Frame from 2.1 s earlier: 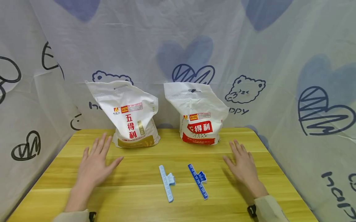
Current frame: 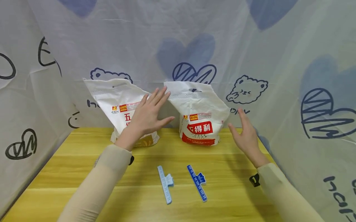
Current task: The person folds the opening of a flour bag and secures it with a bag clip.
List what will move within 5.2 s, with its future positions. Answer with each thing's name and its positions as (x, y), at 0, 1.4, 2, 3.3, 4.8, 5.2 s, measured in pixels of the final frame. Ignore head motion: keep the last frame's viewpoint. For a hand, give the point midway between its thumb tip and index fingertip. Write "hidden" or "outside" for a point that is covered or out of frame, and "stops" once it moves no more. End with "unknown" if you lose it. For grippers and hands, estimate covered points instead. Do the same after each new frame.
left hand: (171, 105) (207, 93) (206, 94) (198, 100) stops
right hand: (230, 116) (221, 106) (221, 108) (221, 110) (215, 112) (214, 112)

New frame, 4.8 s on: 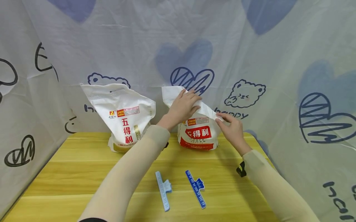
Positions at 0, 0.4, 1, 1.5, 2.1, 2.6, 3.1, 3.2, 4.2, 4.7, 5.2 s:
left hand: (199, 103) (196, 104) (195, 103) (193, 103) (193, 104) (193, 106) stops
right hand: (213, 116) (212, 116) (215, 115) (215, 116) (216, 117) (217, 123) (211, 141) (210, 145) (196, 176) stops

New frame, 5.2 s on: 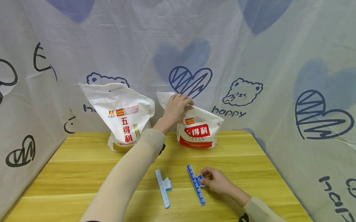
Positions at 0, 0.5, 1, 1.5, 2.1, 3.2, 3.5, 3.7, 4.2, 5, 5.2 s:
dark blue bag clip: (196, 184) (198, 181) (200, 175) (206, 164) (211, 151) (217, 131) (217, 126) (217, 123) (215, 116) (213, 112) (212, 111)
right hand: (197, 175) (200, 171) (203, 166) (208, 159) (214, 149) (219, 132) (220, 128) (220, 125) (219, 120) (218, 113) (217, 112)

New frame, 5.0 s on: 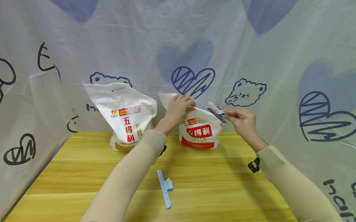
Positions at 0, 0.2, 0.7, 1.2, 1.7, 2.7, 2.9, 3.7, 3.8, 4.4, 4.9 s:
dark blue bag clip: (216, 113) (215, 112) (212, 113) (208, 114) stops
left hand: (193, 108) (192, 108) (193, 107) (192, 107) (192, 107) (192, 106) (189, 105) (152, 109) (147, 109) (134, 99) (136, 91)
right hand: (220, 114) (219, 113) (215, 112) (211, 113) (210, 114) (208, 107) (208, 104) (190, 109) (186, 110) (166, 109) (158, 103)

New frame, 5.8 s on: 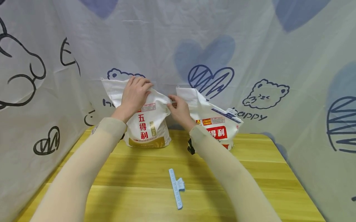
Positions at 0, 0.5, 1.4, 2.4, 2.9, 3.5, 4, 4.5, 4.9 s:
white flour bag with gold band: (144, 117) (144, 118) (142, 121) (142, 122) stops
left hand: (152, 88) (148, 92) (141, 101) (139, 106) (139, 97) stops
right hand: (167, 100) (166, 103) (165, 112) (160, 113) (163, 110) (162, 112) (163, 114) (162, 117) (165, 117)

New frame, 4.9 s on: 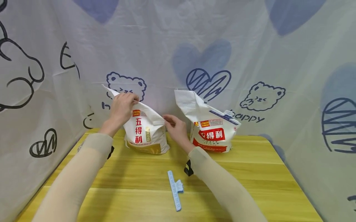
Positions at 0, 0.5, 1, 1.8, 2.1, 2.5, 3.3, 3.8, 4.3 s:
light blue bag clip: (175, 190) (175, 190) (175, 190) (175, 190) (175, 190) (175, 190) (177, 188) (178, 186) (178, 180)
right hand: (164, 119) (171, 123) (180, 138) (182, 166) (179, 175) (179, 180) (181, 179) (180, 175) (181, 171)

